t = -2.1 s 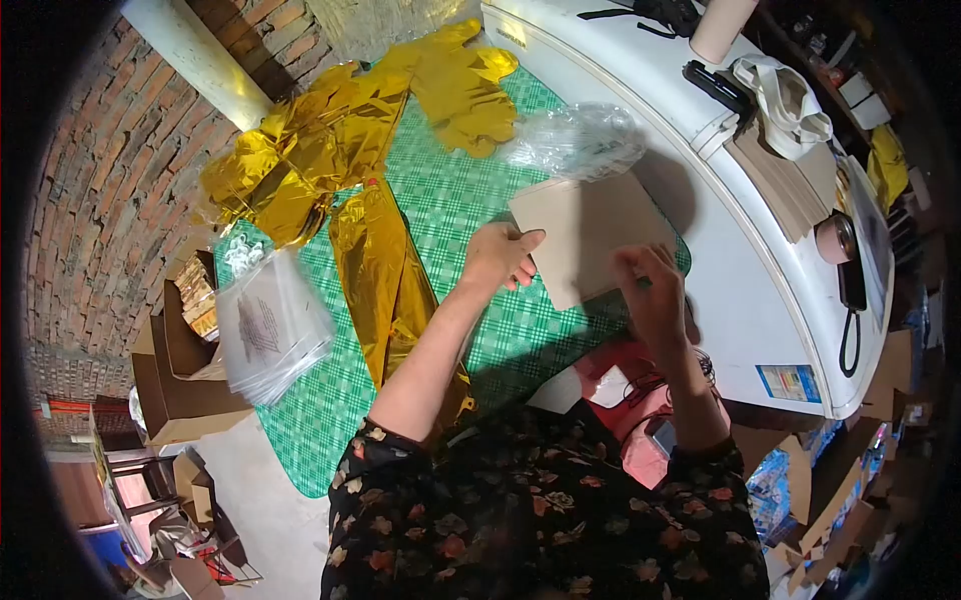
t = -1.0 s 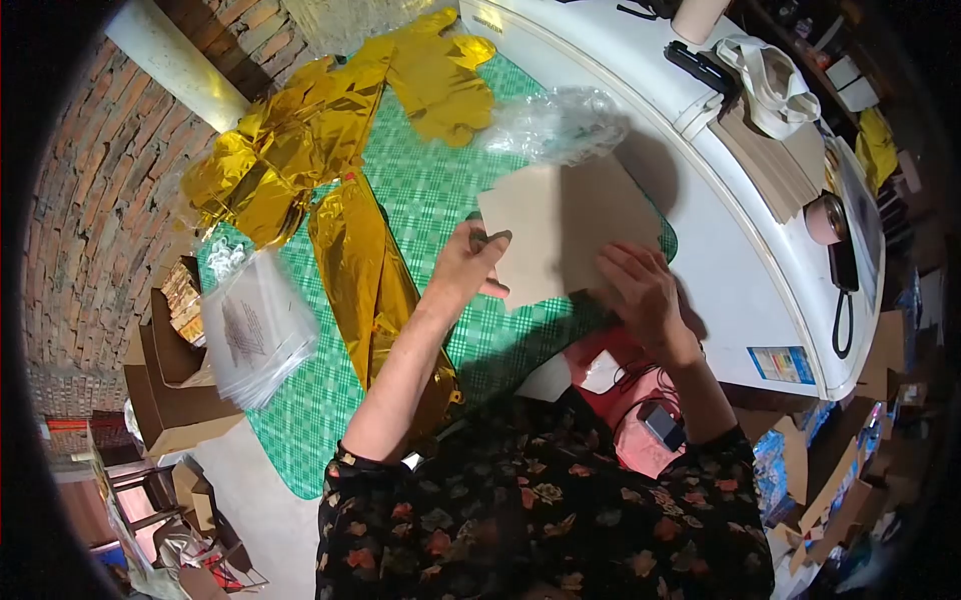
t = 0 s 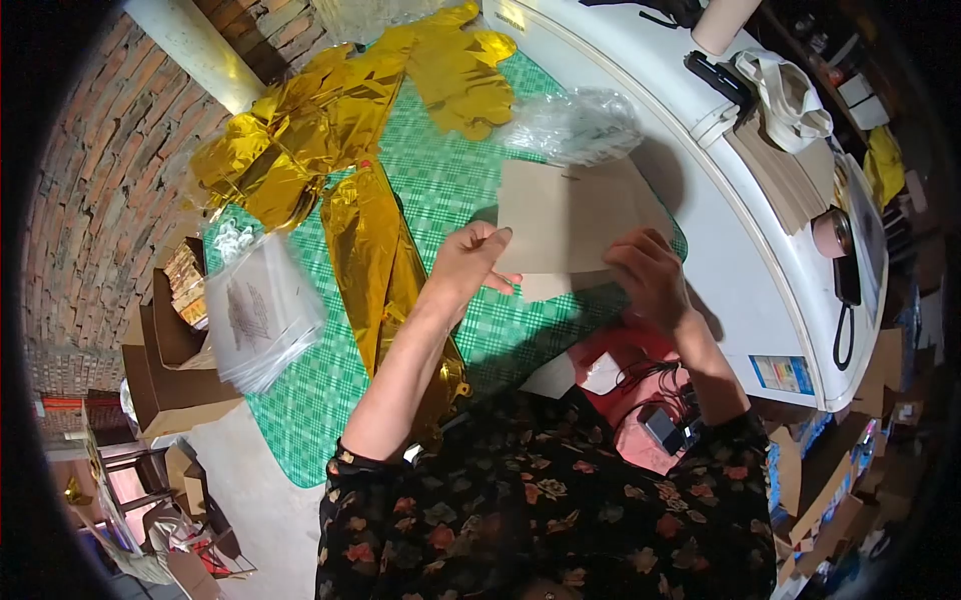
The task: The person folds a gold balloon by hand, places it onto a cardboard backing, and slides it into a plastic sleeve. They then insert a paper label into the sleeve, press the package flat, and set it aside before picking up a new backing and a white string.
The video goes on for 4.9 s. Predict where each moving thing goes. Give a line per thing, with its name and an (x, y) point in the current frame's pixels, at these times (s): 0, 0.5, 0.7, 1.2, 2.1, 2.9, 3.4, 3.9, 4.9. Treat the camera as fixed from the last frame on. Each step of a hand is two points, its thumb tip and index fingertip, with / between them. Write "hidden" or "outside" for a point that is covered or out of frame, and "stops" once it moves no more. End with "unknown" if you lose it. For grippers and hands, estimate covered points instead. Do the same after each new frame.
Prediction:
cardboard backing card: (568, 217) (483, 253) (435, 283) (357, 254) (361, 230) (365, 234) (366, 235) (360, 238) (375, 240)
gold foil balloon: (374, 274) (374, 274) (374, 274) (374, 274) (374, 274) (374, 274) (399, 323) (374, 322) (374, 225)
left hand: (509, 229)/(514, 247) (416, 312)/(421, 311) (377, 330)/(374, 319) (310, 287)/(305, 290) (344, 267)/(330, 238) (383, 264)/(372, 230) (384, 262)/(376, 228) (368, 250)/(372, 225) (339, 252)/(348, 233)
right hand: (609, 270)/(611, 257) (566, 257)/(569, 232) (524, 265)/(528, 250) (404, 221)/(413, 218) (400, 197)/(421, 186) (404, 211)/(419, 189) (437, 407)/(419, 396) (400, 411)/(409, 393) (377, 116)/(383, 135)

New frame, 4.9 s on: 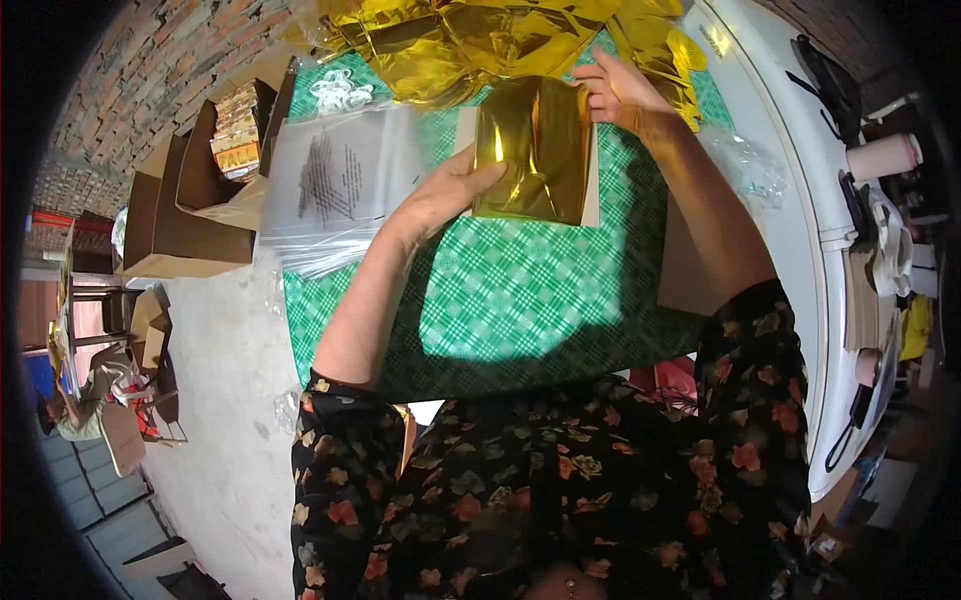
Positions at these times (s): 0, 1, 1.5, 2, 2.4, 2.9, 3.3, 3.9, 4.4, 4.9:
cardboard backing card: (529, 168) (533, 166) (541, 237) (539, 253) stops
gold foil balloon: (532, 153) (534, 152) (541, 223) (541, 241) (540, 240) (539, 243) (541, 244) stops
stack of cardboard backings: (706, 255) (706, 255) (706, 255) (706, 255) (706, 255) (706, 255) (706, 255) (734, 251) (745, 250) (740, 243)
left hand: (506, 163)/(509, 147) (503, 158)/(517, 156) (519, 247)/(531, 232) (510, 258)/(522, 245) (511, 260)/(490, 215) (507, 267)/(472, 208) (504, 277)/(468, 223) (507, 277)/(477, 225) (504, 277)/(475, 227) (279, 325)/(241, 324)
right hand: (588, 53)/(569, 71) (599, 149)/(603, 124) (608, 215)/(596, 187) (592, 278)/(603, 269) (585, 286)/(598, 282) (597, 282)/(605, 271) (640, 284)/(647, 263) (688, 268)/(690, 236) (702, 261)/(706, 229) (742, 341)/(728, 335)

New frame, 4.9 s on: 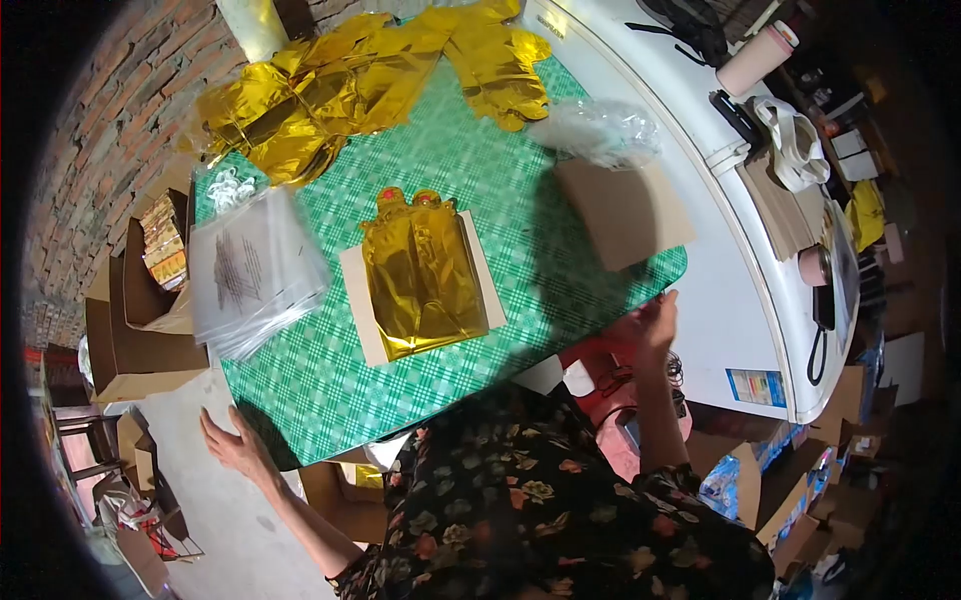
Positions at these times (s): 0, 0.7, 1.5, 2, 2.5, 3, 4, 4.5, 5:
left hand: (229, 408)/(199, 415) (235, 412)/(262, 430) (263, 410)/(252, 403) (370, 358)/(363, 331) (382, 367)/(375, 344) (382, 308)/(374, 318) (391, 339)/(374, 345) stops
right hand: (665, 296)/(650, 296) (652, 273)/(633, 270) (641, 309)/(645, 306) (502, 326)/(496, 301) (501, 334)/(498, 318) (463, 296)/(480, 291) (460, 293)/(492, 294) (459, 290)/(489, 291) (455, 288)/(481, 287)

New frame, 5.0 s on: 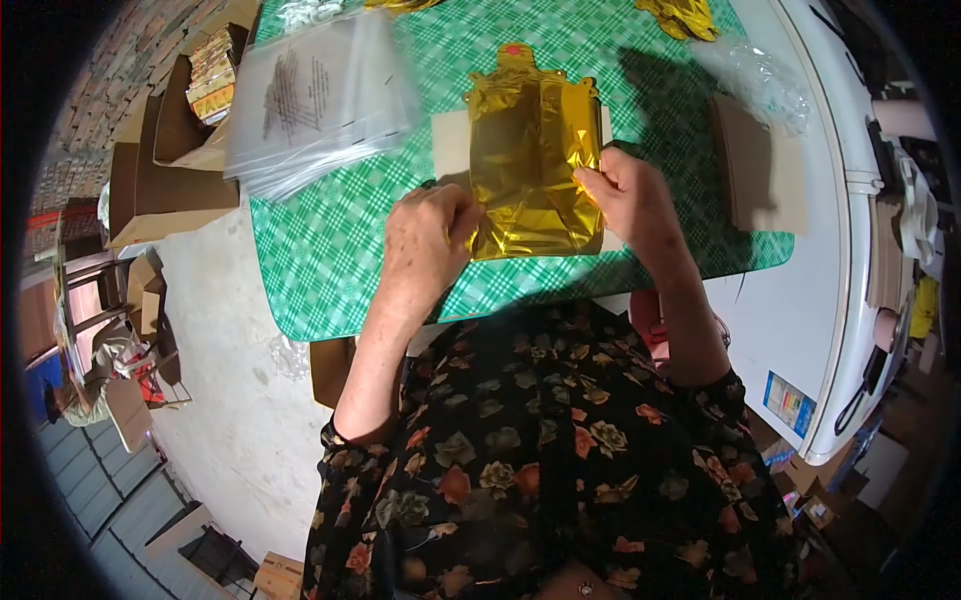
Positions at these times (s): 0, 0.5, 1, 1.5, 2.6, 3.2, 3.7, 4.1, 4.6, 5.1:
gold foil balloon: (535, 165) (533, 162) (531, 161) (534, 159) (535, 149) (531, 153) (528, 152) stops
left hand: (477, 210)/(463, 206) (474, 210)/(462, 210) (476, 206)/(462, 203) (476, 202)/(462, 176) (575, 242)/(547, 162) (573, 243)/(546, 161) (572, 246)/(548, 164) (573, 242)/(547, 163) (573, 239)/(542, 163) (571, 239)/(537, 168)
right hand: (576, 174)/(604, 185) (580, 197)/(608, 212) (580, 193)/(598, 194) (580, 191)/(600, 193) (613, 195)/(620, 172) (576, 93)/(578, 86) (568, 82)/(561, 68) (570, 86)/(558, 68) (551, 133)/(533, 121) (501, 173)/(465, 128)

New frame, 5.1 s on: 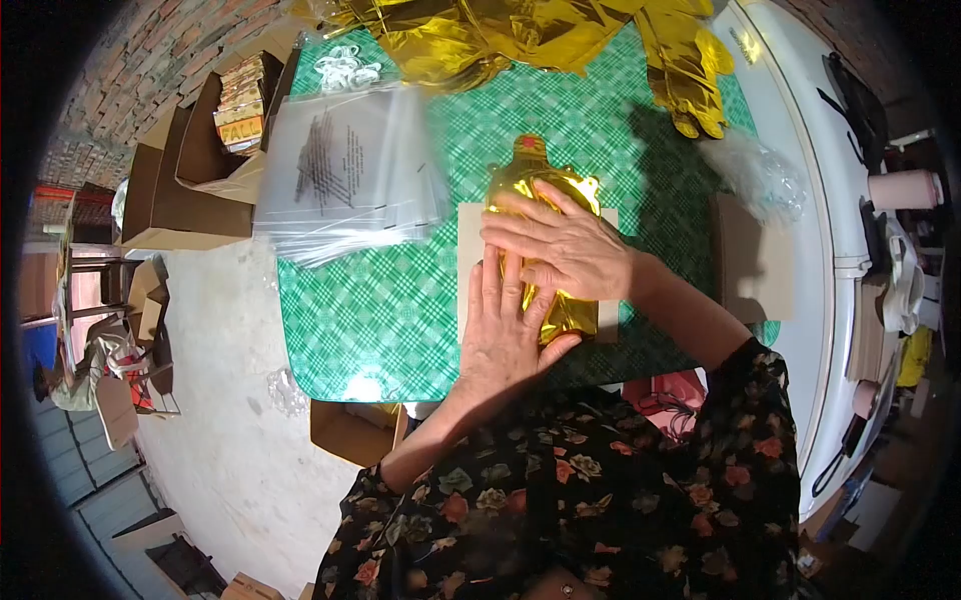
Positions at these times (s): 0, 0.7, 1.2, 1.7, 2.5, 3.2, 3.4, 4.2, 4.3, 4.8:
cardboard backing card: (538, 273) (538, 277) (541, 277) (541, 273) (537, 273) (537, 272) (539, 276) (525, 362) (524, 362) (542, 248)
gold foil balloon: (542, 249) (545, 255) (544, 253) (543, 249) (538, 249) (538, 249) (540, 254) (529, 336) (527, 337) (554, 214)
left hand: (574, 335)/(550, 269) (555, 319)/(549, 263) (551, 316)/(547, 261) (568, 310)/(576, 256) (563, 305)/(570, 249) unknown
right hand: (518, 275)/(489, 228) (561, 356)/(563, 297) (548, 391)/(566, 326) (549, 390)/(563, 326) (573, 279)/(583, 220) (580, 211)/(593, 187) (584, 222)/(599, 207) (569, 322)/(581, 322) (568, 319)/(572, 318) (641, 270)/(650, 255)

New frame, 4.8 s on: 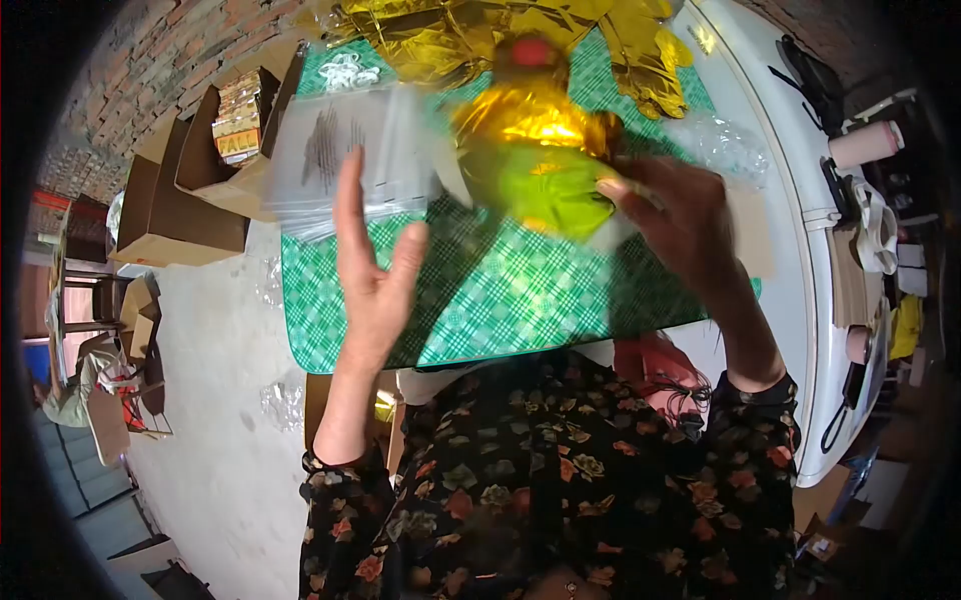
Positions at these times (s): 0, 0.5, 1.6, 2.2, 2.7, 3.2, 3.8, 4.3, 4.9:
cardboard backing card: (526, 177) (536, 243) (547, 248) (553, 264) (633, 343) (660, 176) (598, 136) stops
gold foil balloon: (533, 150) (534, 259) hidden hidden hidden (554, 272) (548, 266) stops
left hand: (420, 223)/(358, 154) (469, 226)/(464, 172) unknown
right hand: (609, 189)/(616, 177) (590, 301)/(578, 284) (618, 314)/(618, 286) (602, 344)/(611, 309) (672, 393)/(687, 379) (716, 218)/(727, 203) (612, 299)/(604, 277) (587, 275)/(580, 248) (577, 281)/(564, 245)

